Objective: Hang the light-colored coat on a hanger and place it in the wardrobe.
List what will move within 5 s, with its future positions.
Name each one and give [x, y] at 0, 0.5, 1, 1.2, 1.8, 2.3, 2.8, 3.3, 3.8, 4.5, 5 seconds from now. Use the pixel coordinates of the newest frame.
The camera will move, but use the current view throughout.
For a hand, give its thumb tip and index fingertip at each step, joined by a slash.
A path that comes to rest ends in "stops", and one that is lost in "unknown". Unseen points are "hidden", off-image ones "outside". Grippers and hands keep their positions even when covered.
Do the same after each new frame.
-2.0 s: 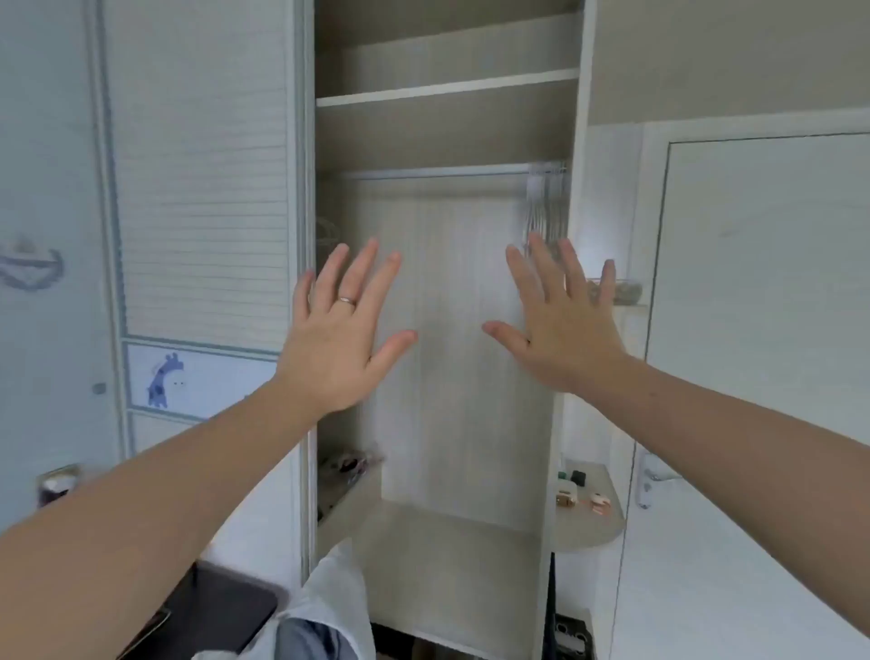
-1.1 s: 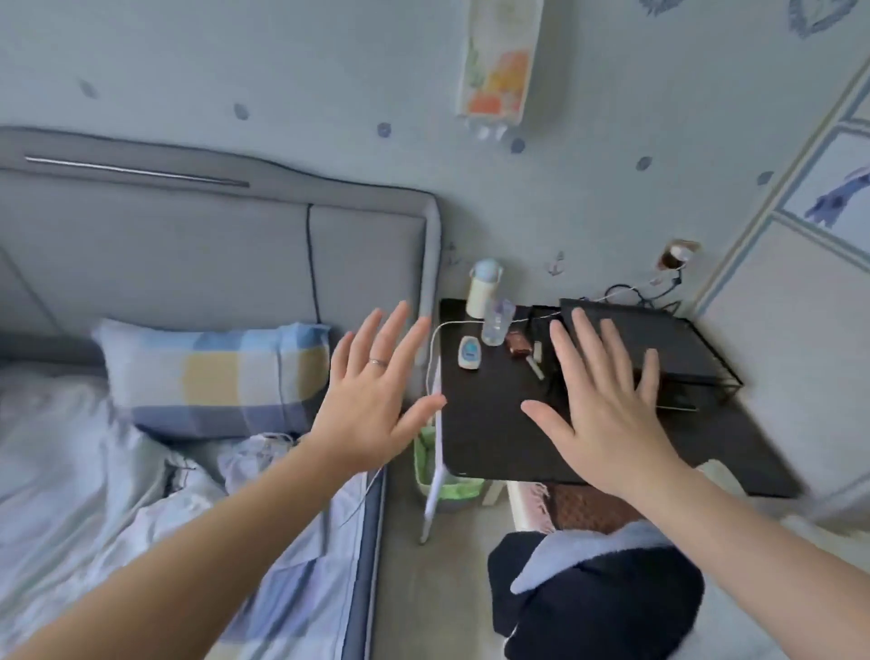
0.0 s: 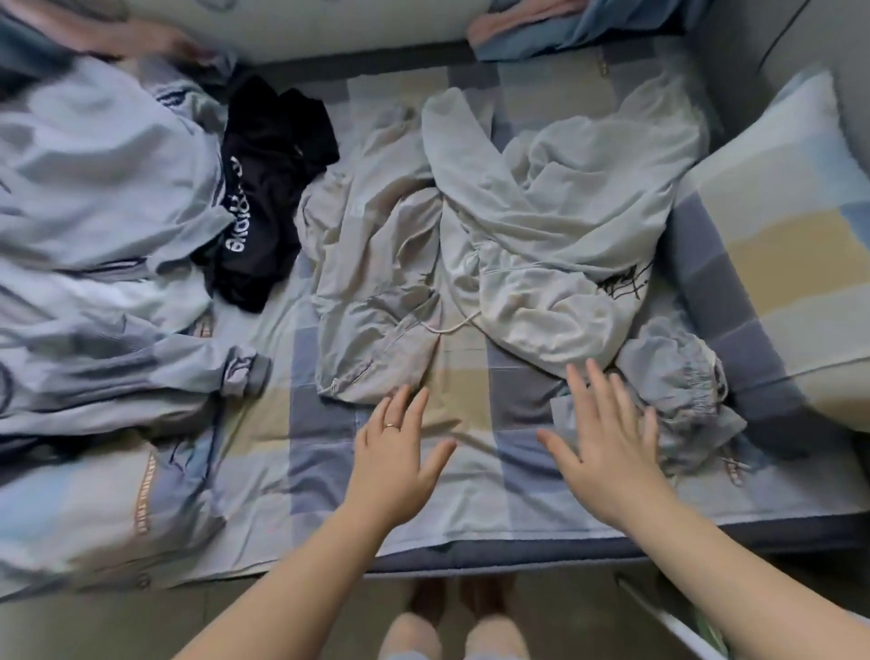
light gray hooded coat: [378, 252] [378, 252] [375, 290] [373, 306] [396, 372] [398, 353] [401, 352] [414, 444] [421, 420] [410, 449] outside
left hand: [449, 434]/[422, 385] [418, 398]/[402, 363] [385, 376]/[385, 363] [386, 405]/[393, 401] [429, 555]/[436, 553] [376, 371]/[349, 347] [355, 354]/[357, 348] [398, 516]/[391, 521] [390, 337]/[360, 315] [388, 458]/[372, 459] outside/[477, 471]
right hand: [544, 424]/[574, 362] [452, 369]/[469, 333] [411, 362]/[409, 349] [413, 375]/[410, 376] [463, 518]/[463, 524] [412, 357]/[432, 324] [425, 329]/[429, 319] [442, 479]/[450, 475] [405, 317]/[438, 295] [453, 392]/[458, 415] outside

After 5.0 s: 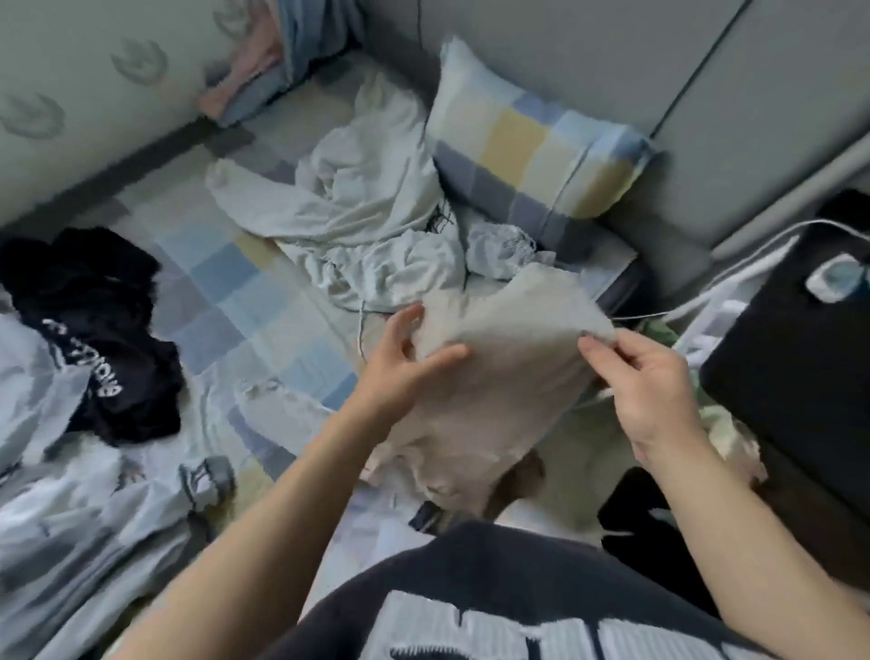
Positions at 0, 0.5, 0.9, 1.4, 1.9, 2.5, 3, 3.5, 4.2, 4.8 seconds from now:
light gray hooded coat: [489, 388] outside outside hidden hidden hidden hidden hidden hidden hidden
left hand: [471, 349]/[427, 306] [778, 617]/[776, 570] outside unknown
right hand: [580, 332]/[583, 359] outside unknown

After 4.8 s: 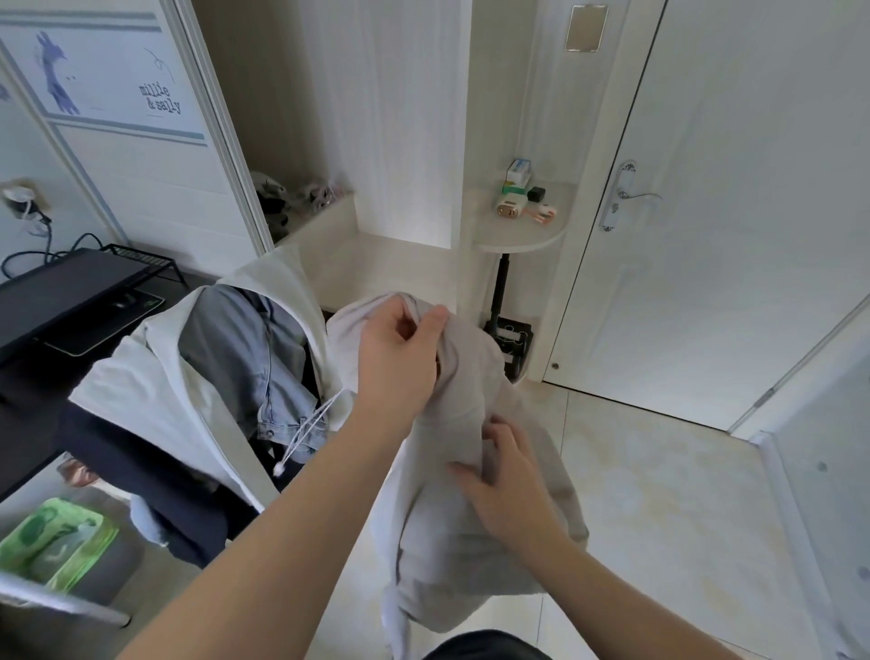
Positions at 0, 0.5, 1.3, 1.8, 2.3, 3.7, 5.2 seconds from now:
light gray hooded coat: [455, 476] [454, 474] [453, 532] [450, 489] [456, 494] [451, 483] [493, 403]
left hand: [435, 309]/[420, 343] [450, 385]/[440, 374] [418, 350]/[417, 380] [426, 411]/[398, 383] [395, 397]/[410, 401] [389, 363]/[401, 377] [397, 277]/[400, 288]
right hand: [452, 463]/[468, 440] [494, 350]/[484, 353] [424, 492]/[464, 434] [470, 372]/[461, 370] [475, 392]/[502, 355] [473, 491]/[504, 417] [559, 294]/[566, 273]

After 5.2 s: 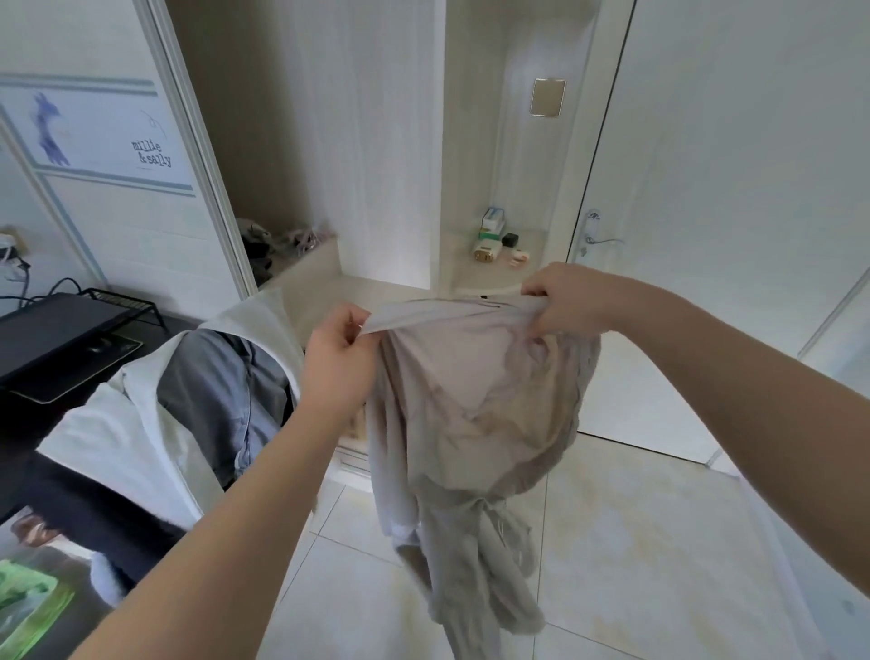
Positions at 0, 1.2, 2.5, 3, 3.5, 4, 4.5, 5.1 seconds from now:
light gray hooded coat: [469, 442] [428, 450] [396, 411] [374, 407] [408, 424] [395, 420] [351, 455] [379, 431]
left hand: [376, 324]/[378, 335] [407, 306]/[399, 298] [358, 216]/[355, 206] [264, 275]/[253, 267] [317, 348]/[331, 374] [339, 258]/[361, 259] [301, 274]/[327, 280] [273, 333]/[288, 324]
right hand: [528, 337]/[533, 318] [471, 255]/[452, 245] [494, 207]/[486, 193] [453, 180]/[444, 179] [457, 177]/[455, 180] [449, 291]/[473, 279] [407, 407]/[402, 406] [414, 282]/[410, 276]

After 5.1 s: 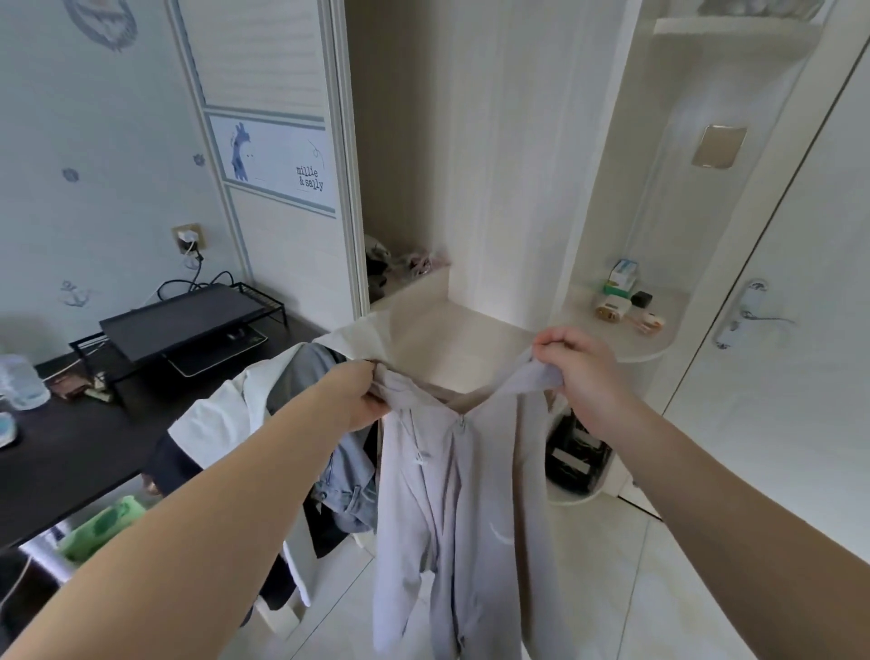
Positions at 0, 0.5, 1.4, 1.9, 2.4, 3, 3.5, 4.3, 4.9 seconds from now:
light gray hooded coat: [465, 510] [445, 303] [451, 83] [463, 72] [465, 70] [461, 102] [456, 172] [462, 492] [467, 625]
white wire hanger: hidden hidden outside outside outside outside [546, 50] [563, 525] [597, 621]
left hand: [378, 372]/[393, 367] [435, 167]/[442, 169] outside outside outside outside [461, 27]/[467, 23] [537, 336]/[523, 356] [550, 507]/[527, 503]
right hand: [534, 351]/[532, 345] [505, 196]/[505, 181] outside outside outside outside outside [539, 439]/[532, 468] [647, 497]/[624, 538]

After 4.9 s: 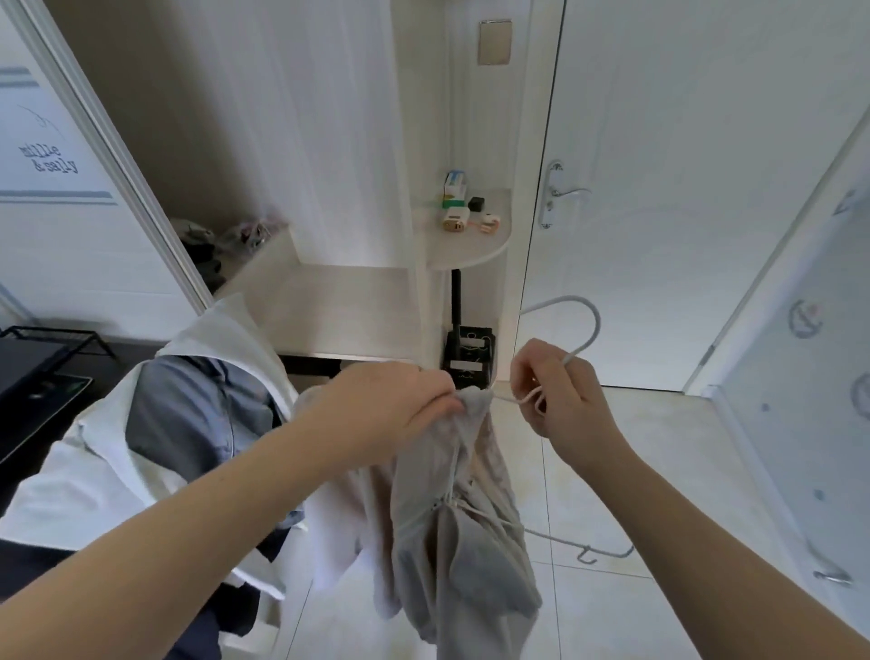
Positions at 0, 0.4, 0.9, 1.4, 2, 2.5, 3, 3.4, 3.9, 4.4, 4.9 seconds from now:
light gray hooded coat: [428, 524] [426, 534] [406, 549] [404, 576] [413, 563] [407, 561] [449, 571] [479, 571] [459, 574] [458, 555] [459, 554]
white wire hanger: [523, 463] [472, 429] [425, 401] [401, 439] [371, 454] [414, 469] [427, 450] [477, 452] [481, 454] [483, 444] [477, 452]
left hand: [460, 395]/[442, 405] [457, 397]/[453, 419] [410, 397]/[398, 429] [371, 424]/[365, 450] [336, 436]/[333, 469] [405, 461]/[398, 499] [380, 429]/[397, 420] [379, 425]/[396, 429] [370, 431]/[385, 434] [361, 432]/[375, 440] [347, 434]/[322, 451]
right hand: [529, 352]/[523, 392] [532, 365]/[517, 382] [433, 500]/[442, 488] [496, 575]/[500, 555] [536, 478]/[534, 468] [489, 449]/[502, 448] [508, 477]/[478, 452] [470, 423]/[492, 454] [474, 412]/[491, 444] [485, 413]/[506, 441] [493, 414]/[503, 443]

